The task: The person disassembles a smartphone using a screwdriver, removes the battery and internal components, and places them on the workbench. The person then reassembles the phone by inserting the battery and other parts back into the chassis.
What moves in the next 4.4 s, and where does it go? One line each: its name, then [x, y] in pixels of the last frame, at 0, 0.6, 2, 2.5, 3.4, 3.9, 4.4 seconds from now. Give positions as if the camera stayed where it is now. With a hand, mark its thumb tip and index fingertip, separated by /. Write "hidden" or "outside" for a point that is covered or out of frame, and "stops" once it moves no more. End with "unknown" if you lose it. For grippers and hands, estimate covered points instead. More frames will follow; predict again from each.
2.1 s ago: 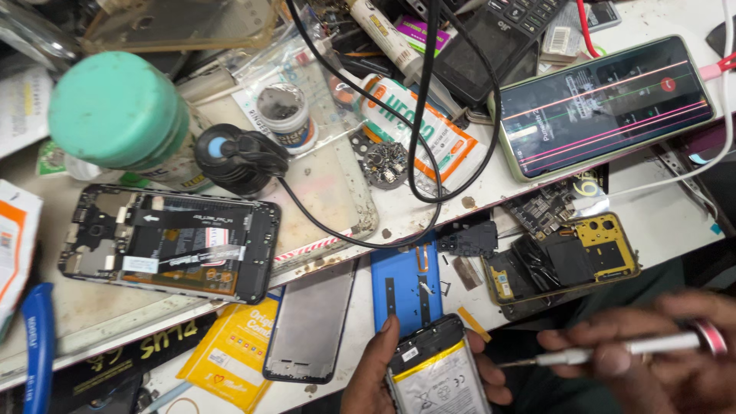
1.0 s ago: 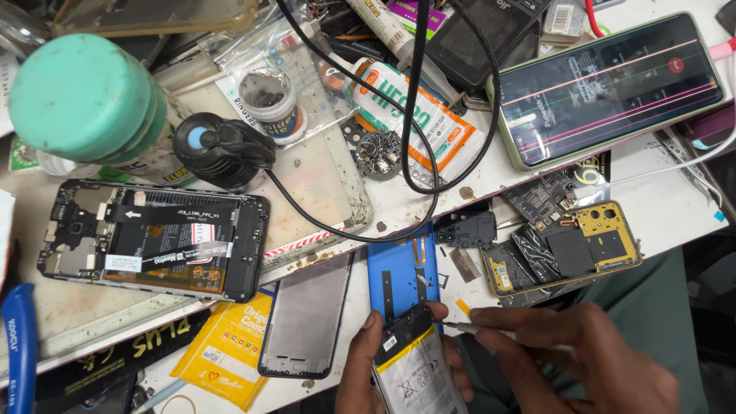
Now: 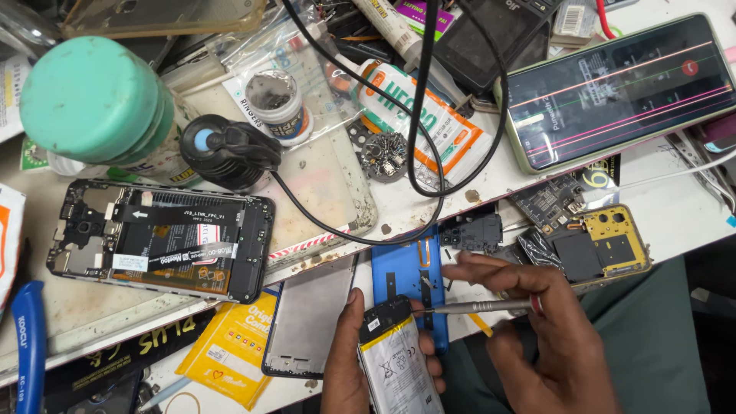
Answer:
silver screwdriver with red cap: [481, 307] [512, 299] [513, 308] [507, 311] [499, 299] [501, 301] [508, 298]
left hand: [349, 290]/[417, 307] [349, 284]/[420, 300] [347, 282]/[423, 273] [351, 292]/[424, 279] [350, 293]/[423, 290] [351, 287]/[423, 288] [349, 285]/[414, 288]
right hand: [498, 323]/[490, 290] [512, 305]/[526, 276] [504, 309]/[524, 286] [495, 312]/[523, 297] [495, 300]/[506, 256] [489, 307]/[510, 273] [505, 307]/[523, 275]

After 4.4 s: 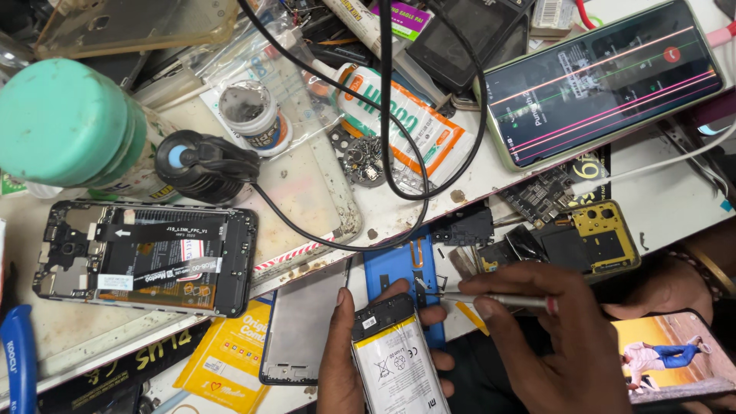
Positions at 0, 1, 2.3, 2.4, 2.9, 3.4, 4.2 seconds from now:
opened smartphone with silver battery: [397, 360] [394, 344] [399, 355] [400, 355] [397, 359] [390, 353] [397, 353]
silver screwdriver with red cap: [492, 299] [499, 332] [469, 314] [466, 319] [465, 322] [499, 304] [494, 317]
left hand: [334, 291]/[403, 291] [338, 289]/[414, 283] [339, 299]/[418, 298] [339, 297]/[418, 296] [337, 295]/[418, 299] [326, 295]/[400, 285] [335, 294]/[409, 283]
right hand: [489, 308]/[507, 275] [479, 332]/[483, 318] [468, 298]/[474, 251] [451, 319]/[421, 280] [462, 334]/[478, 293] [492, 304]/[519, 272] [486, 313]/[521, 287]

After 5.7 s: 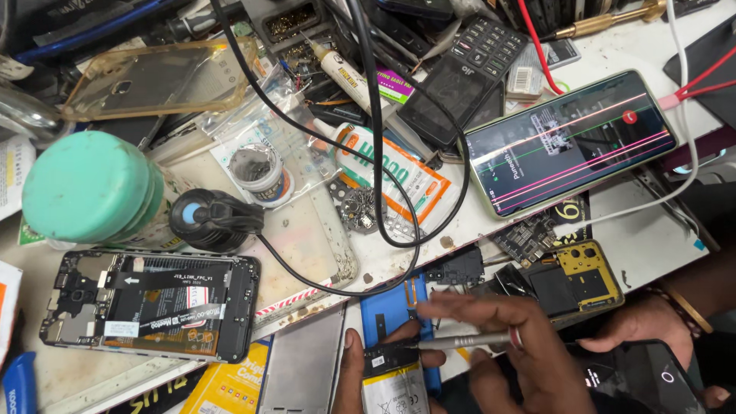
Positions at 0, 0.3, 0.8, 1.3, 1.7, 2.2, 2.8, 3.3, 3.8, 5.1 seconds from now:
opened smartphone with silver battery: [394, 384] [395, 385] [392, 386] [392, 385] [394, 388] [399, 394] [403, 397] [403, 399] [397, 396] [394, 372]
silver screwdriver with red cap: [462, 342] [465, 343] [500, 341] [472, 337] [492, 357] [469, 372] [450, 357] [451, 361] [465, 358] [499, 359]
left hand: [345, 326]/[413, 327] [343, 334]/[410, 333] [337, 326]/[403, 320] [338, 328]/[408, 325] [341, 332]/[405, 314] [349, 337]/[411, 325] [357, 334]/[422, 324] [351, 342]/[415, 329] [351, 336]/[414, 330] [347, 329]/[404, 320]
right hand: [479, 352]/[468, 318] [471, 353]/[472, 321] [491, 342]/[516, 308] [467, 346]/[478, 309] [483, 339]/[517, 314] [455, 371]/[485, 352] [435, 361]/[437, 335] [448, 370]/[449, 323] [454, 365]/[475, 324] [497, 349]/[528, 335]

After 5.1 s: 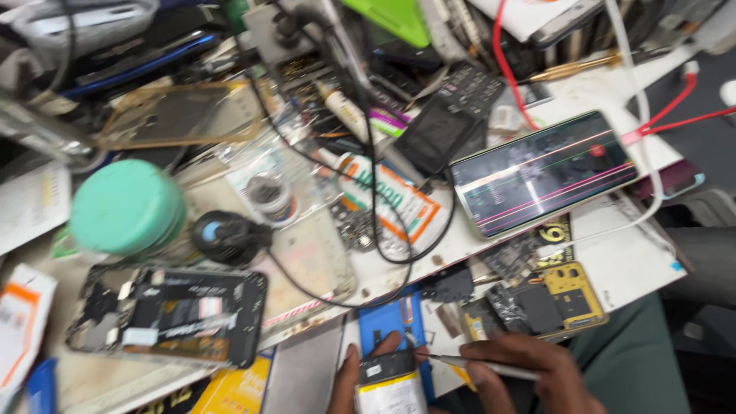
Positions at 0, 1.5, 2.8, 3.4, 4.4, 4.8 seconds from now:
opened smartphone with silver battery: [390, 386] [406, 402] [393, 401] [397, 405] outside outside
silver screwdriver with red cap: [483, 366] [463, 368] [475, 352] [490, 383] [439, 386] [439, 388]
small black phone speaker cover: [386, 366] [406, 378] [386, 365] [391, 363] [398, 378] [398, 377]
left hand: [346, 344]/[400, 337] [357, 349]/[419, 351] [339, 347]/[400, 330] [346, 349]/[409, 336] [349, 347]/[431, 349] [350, 353]/[409, 341]
right hand: [481, 357]/[508, 343] [455, 366]/[471, 335] [468, 355]/[487, 325] [479, 374]/[512, 353] [436, 383]/[442, 352] [426, 384]/[444, 342]

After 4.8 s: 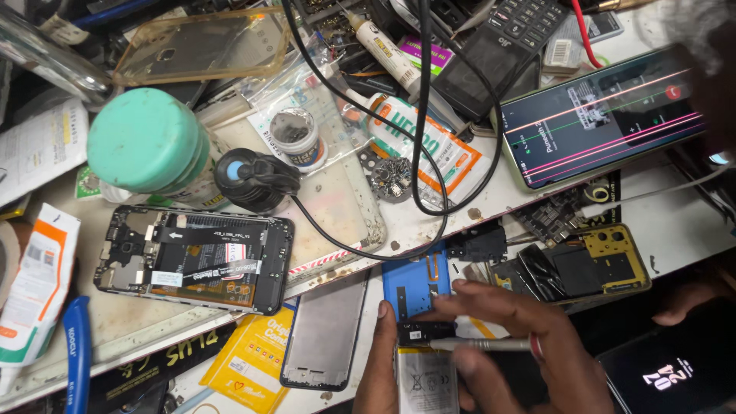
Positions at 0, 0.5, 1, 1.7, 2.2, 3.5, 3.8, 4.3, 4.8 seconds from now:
opened smartphone with silver battery: [427, 371] [424, 371] [425, 369] [427, 362] [431, 367] hidden [440, 353] [430, 355] [428, 353]
silver screwdriver with red cap: [480, 345] [481, 346] [529, 321] [518, 314] [498, 343] [480, 341] [500, 337] [532, 315] [512, 313]
small black phone speaker cover: [425, 334] [422, 330] [425, 330] [427, 326] [429, 333] hidden [442, 344] [432, 341] [429, 333]
left hand: [377, 308]/[438, 299] [376, 305]/[446, 312] [386, 309]/[432, 298] [385, 306]/[430, 288] [389, 310]/[454, 306] [413, 306]/[461, 311] [408, 311]/[456, 315] [393, 302]/[442, 301] [389, 306]/[442, 299]
right hand: [465, 341]/[487, 299] [475, 366]/[484, 326] [518, 319]/[547, 290] [512, 318]/[535, 287] [488, 340]/[519, 321] [498, 348]/[476, 311] [499, 335]/[514, 308] [537, 307]/[551, 282] [509, 312]/[517, 285]

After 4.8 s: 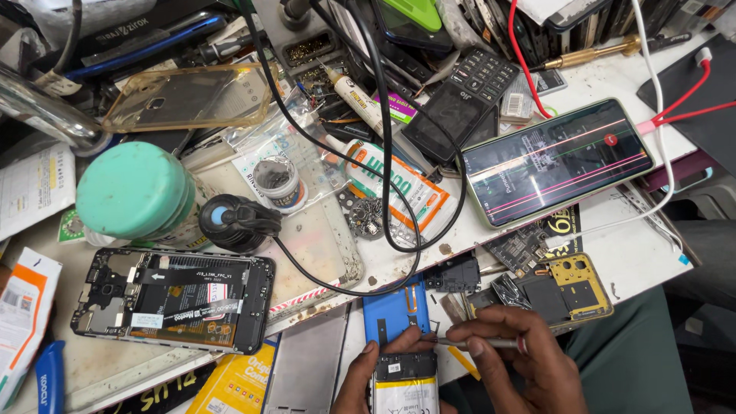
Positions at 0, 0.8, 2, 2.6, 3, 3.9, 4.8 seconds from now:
opened smartphone with silver battery: [406, 386] [415, 413] outside outside outside outside outside
silver screwdriver with red cap: [481, 343] [555, 413] [441, 413] outside [447, 404] outside outside
small black phone speaker cover: [406, 366] [412, 381] [402, 381] [405, 373] [415, 376] [437, 396] [461, 398]
left hand: [367, 340]/[419, 331] [365, 352]/[444, 355] [347, 355]/[430, 354] [340, 348]/[413, 344] [354, 350]/[431, 356] [377, 352]/[466, 365] [410, 372]/[453, 363]
right hand: [477, 342]/[484, 316] [566, 389]/[584, 380] [534, 378]/[533, 356] [620, 382]/[601, 363] [634, 387]/[610, 365] outside/[509, 369] [486, 412]/[491, 413]

